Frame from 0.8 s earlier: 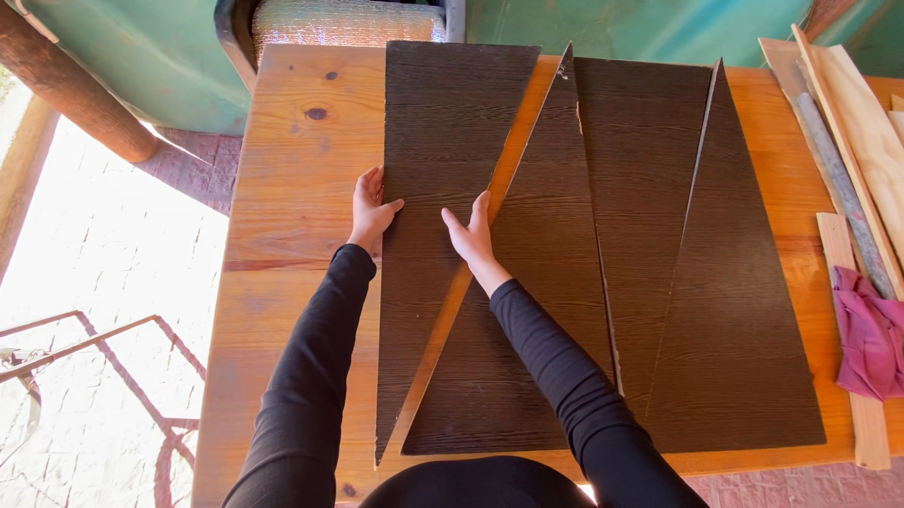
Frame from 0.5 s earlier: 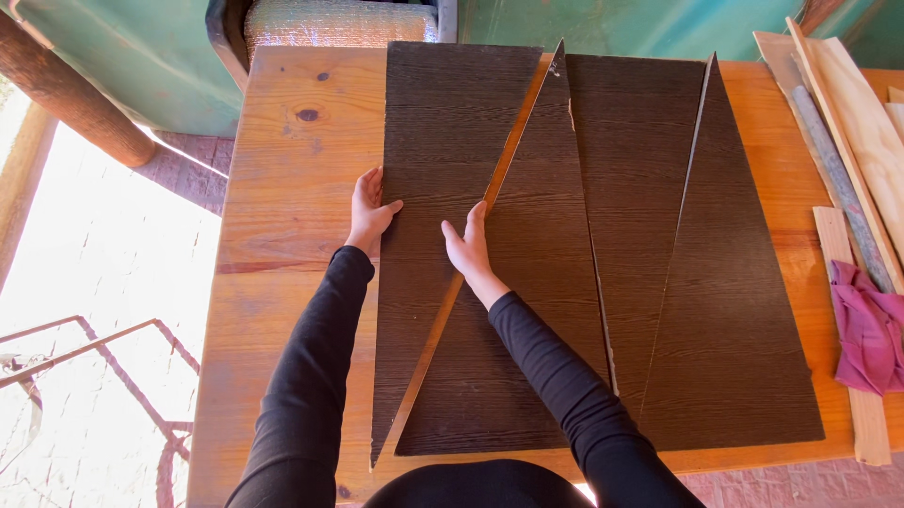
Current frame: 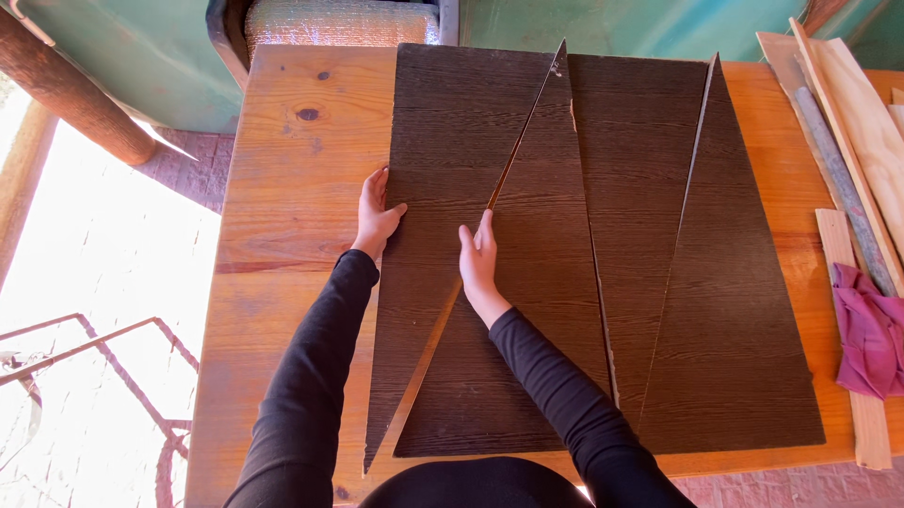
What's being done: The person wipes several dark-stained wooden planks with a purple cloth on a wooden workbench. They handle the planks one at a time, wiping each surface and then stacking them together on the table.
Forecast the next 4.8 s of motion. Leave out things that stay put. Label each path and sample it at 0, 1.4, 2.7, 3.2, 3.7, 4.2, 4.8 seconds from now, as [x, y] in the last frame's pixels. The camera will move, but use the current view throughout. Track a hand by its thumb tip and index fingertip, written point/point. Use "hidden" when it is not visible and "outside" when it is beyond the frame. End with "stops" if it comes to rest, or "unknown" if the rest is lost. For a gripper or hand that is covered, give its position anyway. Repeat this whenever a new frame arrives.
dark triangular wooden panel: [439, 186] [460, 199] stops
left hand: [410, 208]/[381, 167] [489, 331]/[481, 292] [611, 302]/[610, 268] [613, 299]/[606, 264] [609, 210]/[640, 182] [564, 235]/[595, 187] [560, 247]/[600, 193]
right hand: [463, 226]/[491, 212] [605, 345]/[612, 315] [624, 296]/[628, 262] [619, 296]/[623, 260] [771, 218]/[722, 191] [790, 233]/[740, 194] [801, 238]/[746, 195]

